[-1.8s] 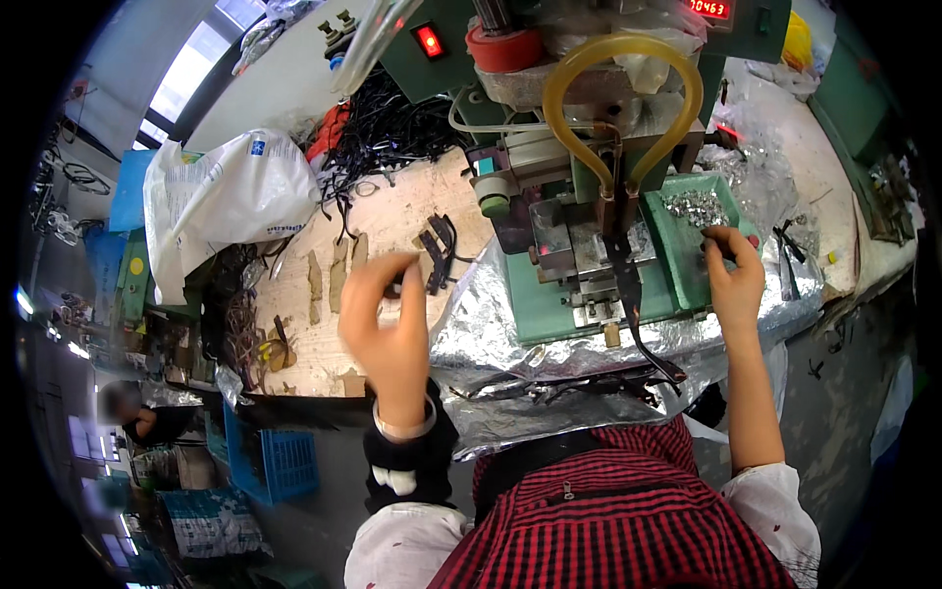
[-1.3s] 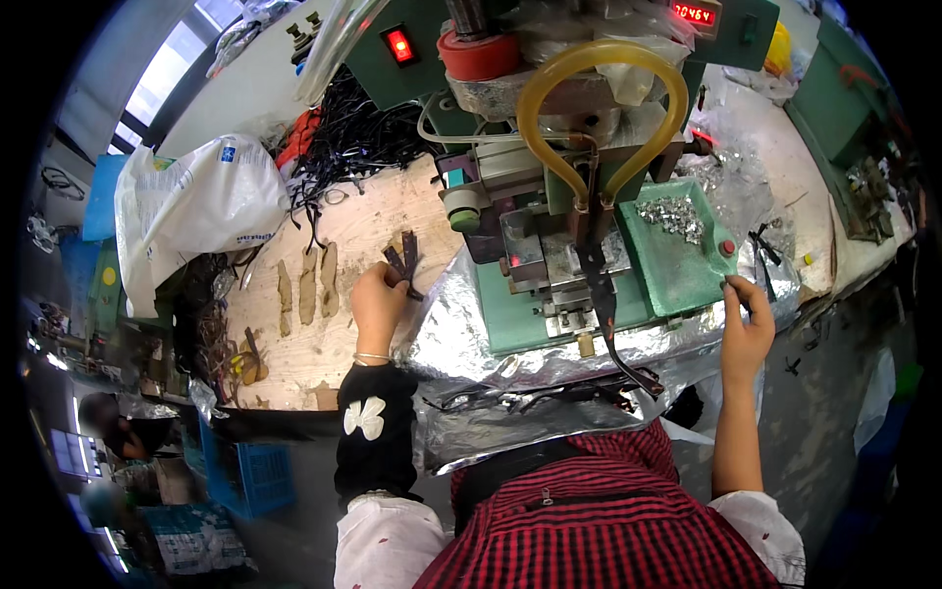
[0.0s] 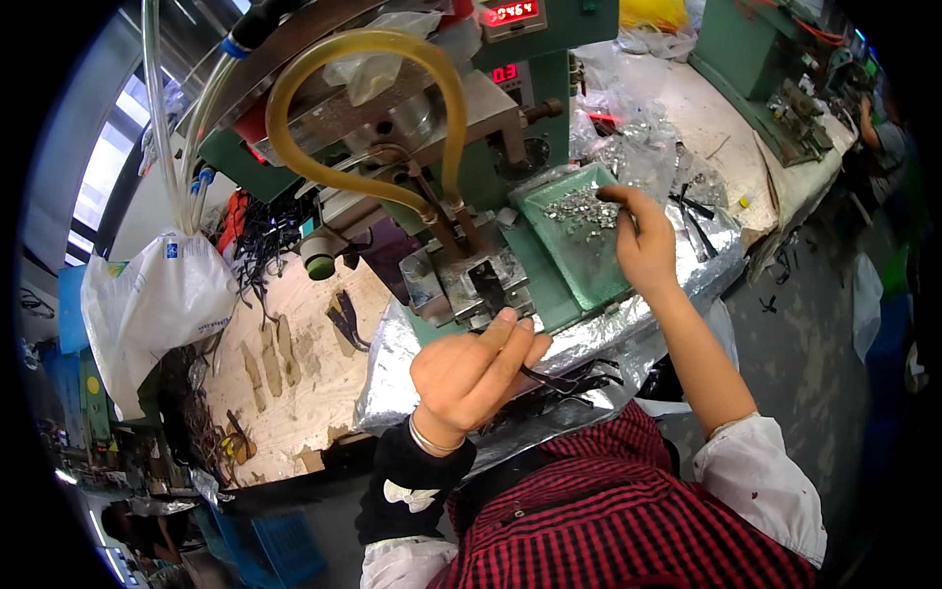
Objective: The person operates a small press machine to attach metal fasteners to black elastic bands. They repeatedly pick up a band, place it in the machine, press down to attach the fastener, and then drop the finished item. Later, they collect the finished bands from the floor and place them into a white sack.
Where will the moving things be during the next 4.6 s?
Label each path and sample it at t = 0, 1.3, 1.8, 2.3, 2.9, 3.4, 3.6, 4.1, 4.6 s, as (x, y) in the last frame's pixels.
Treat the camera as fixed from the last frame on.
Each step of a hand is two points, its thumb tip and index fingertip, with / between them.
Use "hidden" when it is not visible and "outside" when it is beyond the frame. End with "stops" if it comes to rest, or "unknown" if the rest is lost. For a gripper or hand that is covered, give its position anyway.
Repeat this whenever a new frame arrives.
black eyeglass temple arm: hidden (329, 310) (344, 345) (514, 353) (507, 330) (507, 330) (507, 330) (507, 330) hidden
black eyeglass temple arm: hidden hidden (346, 315) (346, 315) (346, 315) (360, 305) (361, 308) (361, 323) (513, 354)
left hand: (535, 337)/(531, 326) (367, 326)/(364, 324) (344, 340)/(342, 333) (517, 335)/(519, 331) (451, 379)/(449, 364) (371, 311)/(369, 313) (368, 308)/(365, 306) (364, 322)/(361, 314) (519, 346)/(520, 339)
right hand: (618, 221)/(606, 203) (652, 255)/(646, 243) (496, 258)/(507, 208) (590, 211)/(597, 155) (597, 235)/(599, 226) (620, 229)/(616, 215) (662, 247)/(661, 234) (501, 254)/(512, 211) (533, 250)/(530, 181)

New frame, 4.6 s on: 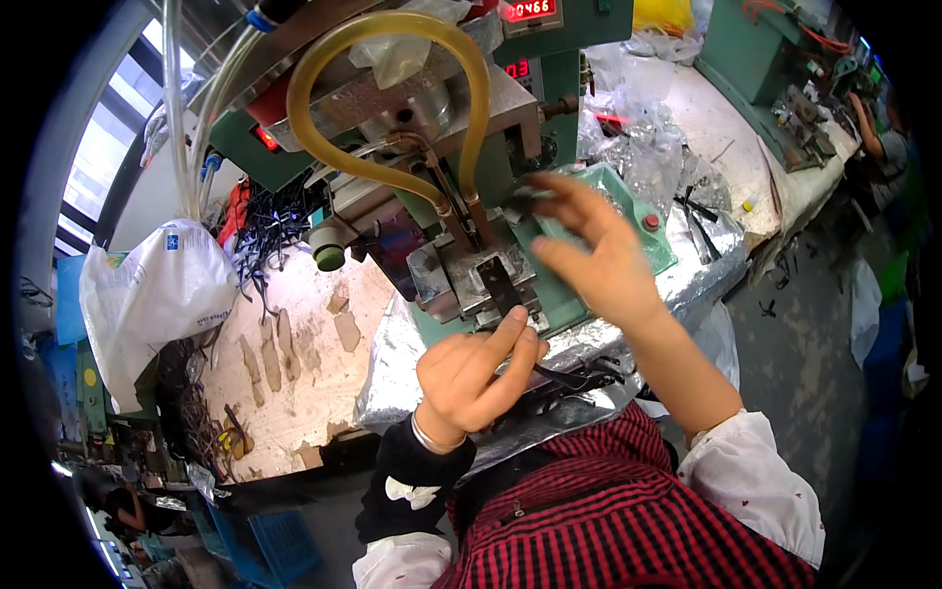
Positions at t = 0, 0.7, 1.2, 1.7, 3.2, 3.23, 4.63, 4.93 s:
black eyeglass temple arm: (523, 350) (544, 361) (531, 357) (530, 358) hidden hidden hidden hidden
large bunch of black temple arms: (567, 386) (568, 395) (577, 382) (664, 383) hidden hidden hidden hidden
left hand: (527, 343)/(529, 335) (529, 331)/(530, 326) (520, 330)/(520, 324) (521, 328)/(520, 321) (327, 393)/(318, 386) (328, 394)/(320, 388) (351, 419)/(337, 403) (375, 471)/(373, 465)
right hand: (542, 247)/(541, 178) (496, 448)/(483, 437) (485, 426)/(481, 423) (663, 394)/(662, 380) (647, 274)/(652, 267) (647, 266)/(652, 258) (387, 366)/(376, 347) (380, 361)/(371, 340)

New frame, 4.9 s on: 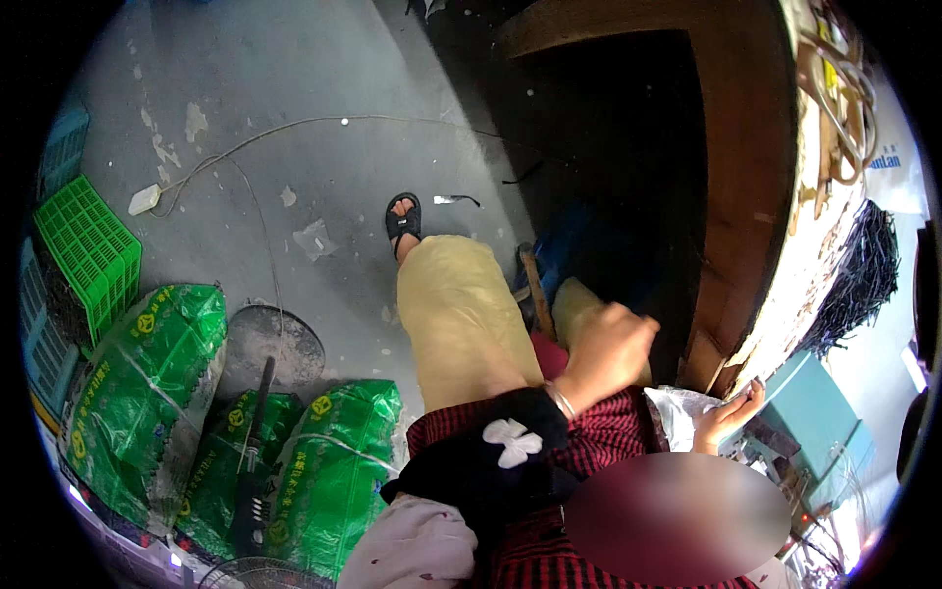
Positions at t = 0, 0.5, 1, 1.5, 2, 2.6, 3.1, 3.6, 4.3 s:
small bunch of black temple arms: (497, 242) (497, 242) (497, 242) (497, 242) (497, 242) (510, 251) (516, 256) (540, 255) (507, 216)
left hand: (648, 344)/(650, 329) (465, 353)/(461, 350) (465, 298)/(457, 291) (452, 183)/(446, 174) (507, 147)/(509, 140) (516, 153)/(514, 138) (503, 162)/(503, 150) (480, 181)/(476, 180) (556, 147)/(561, 145)
right hand: (744, 396)/(757, 384) (741, 400)/(752, 386) (727, 399)/(738, 386) (554, 405)/(567, 401) (415, 243)/(411, 248) (439, 230)/(439, 235) (446, 198)/(449, 205) (471, 202)/(458, 196) (449, 186)/(443, 180)

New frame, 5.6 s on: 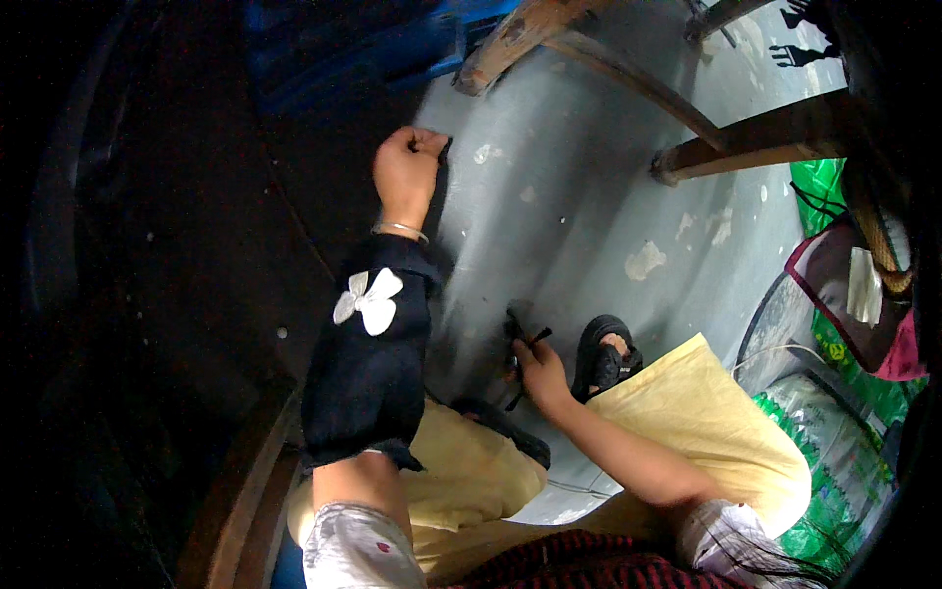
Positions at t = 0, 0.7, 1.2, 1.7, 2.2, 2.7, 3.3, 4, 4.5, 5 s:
small bunch of black temple arms: (520, 342) (531, 167) (474, 149) (483, 140) (432, 98) hidden hidden hidden hidden hidden
left hand: (443, 139)/(433, 140) (454, 240)/(452, 243) (468, 223)/(454, 229) (423, 227)/(419, 225) unknown
right hand: (516, 342)/(511, 346) (514, 171)/(525, 178) (485, 154)/(492, 147) (479, 153)/(489, 146) (403, 137)/(409, 156) outside unknown

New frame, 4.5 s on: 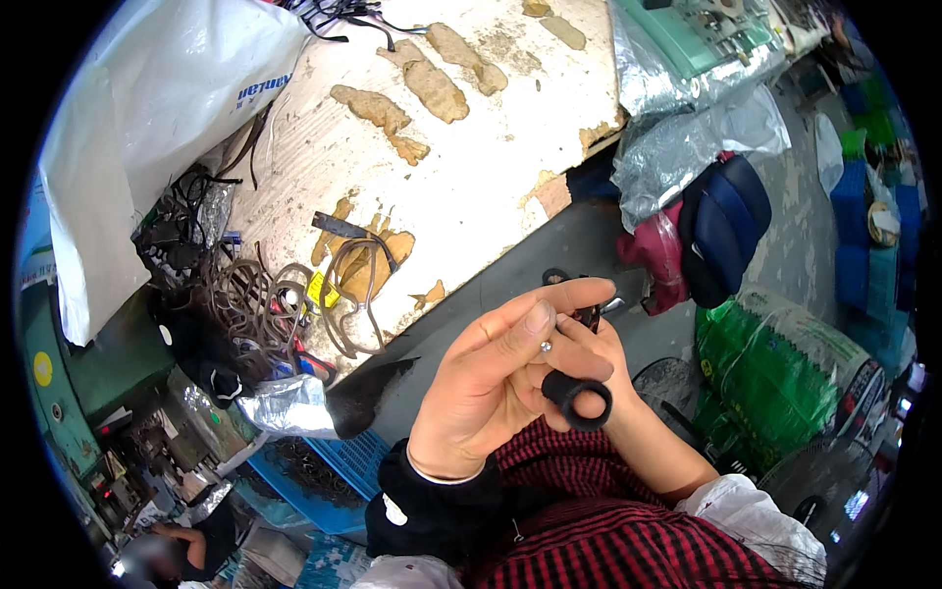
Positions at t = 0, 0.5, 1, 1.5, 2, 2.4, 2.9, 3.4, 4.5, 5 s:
small bunch of black temple arms: (589, 314) (642, 274) (653, 252) (628, 270) (635, 265) (638, 269) (641, 269) (614, 296) (288, 502) (198, 480)
small silver metal fastener: (546, 346) (595, 201) hidden hidden hidden hidden hidden hidden hidden (284, 576)
left hand: (525, 301)/(588, 289) (575, 184)/(599, 175) (528, 219)/(535, 216) (461, 214)/(446, 234) (427, 262)/(439, 269) (473, 250)/(463, 253) (450, 191)/(441, 204) (512, 326)/(530, 326) (369, 571)/(364, 564) (279, 579)/(278, 567)
right hand: (558, 315)/(544, 312) (621, 247)/(608, 246) (631, 237)/(622, 240) (607, 268)/(598, 271) (614, 259)/(605, 262) (615, 263)/(607, 266) (616, 259)/(609, 262) (589, 291)/(586, 294) (276, 502)/(287, 503) (200, 481)/(195, 477)

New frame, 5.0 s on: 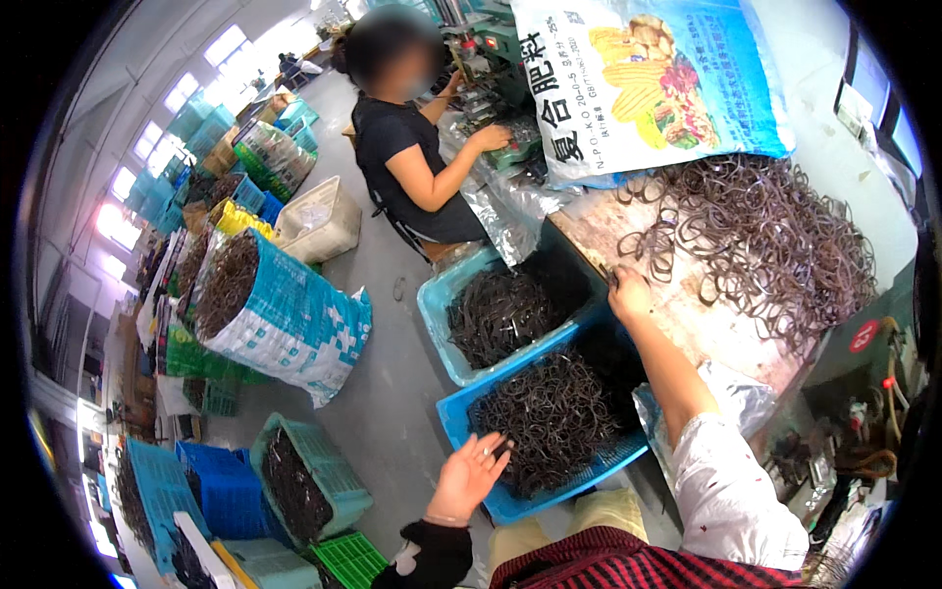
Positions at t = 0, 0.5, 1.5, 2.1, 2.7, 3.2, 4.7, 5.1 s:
small bunch of black temple arms: (614, 280) (636, 278) (647, 276) (472, 556) outside outside hidden hidden
left hand: (473, 434)/(496, 435) (488, 147)/(516, 160) (445, 392)/(461, 399) (416, 558)/(431, 537) outside outside unknown
right hand: (616, 287)/(616, 273) (619, 290)/(617, 259) (616, 281)/(619, 260) (502, 546)/(472, 502) outside outside unknown

